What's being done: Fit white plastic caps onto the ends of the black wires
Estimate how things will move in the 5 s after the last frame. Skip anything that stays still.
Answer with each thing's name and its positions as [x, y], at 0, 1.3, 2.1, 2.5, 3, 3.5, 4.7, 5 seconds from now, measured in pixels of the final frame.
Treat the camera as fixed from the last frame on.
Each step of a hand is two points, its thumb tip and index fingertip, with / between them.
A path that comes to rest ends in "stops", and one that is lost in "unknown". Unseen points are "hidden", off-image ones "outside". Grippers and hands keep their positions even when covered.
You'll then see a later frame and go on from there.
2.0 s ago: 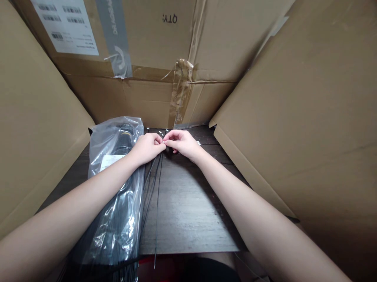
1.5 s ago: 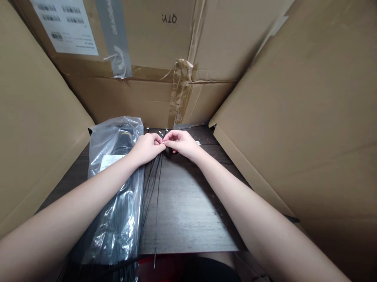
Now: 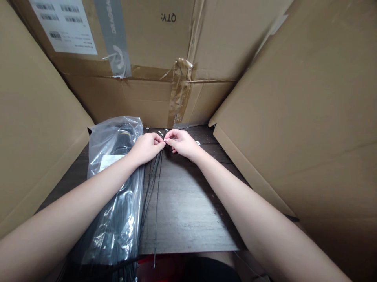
small white plastic cap: [164, 141] [164, 170] hidden hidden hidden [165, 139] stops
right hand: [164, 141]/[166, 140] [171, 135]/[170, 131] [161, 175]/[162, 166] [165, 165]/[165, 164] [168, 147]/[164, 145] [164, 140]/[165, 139] stops

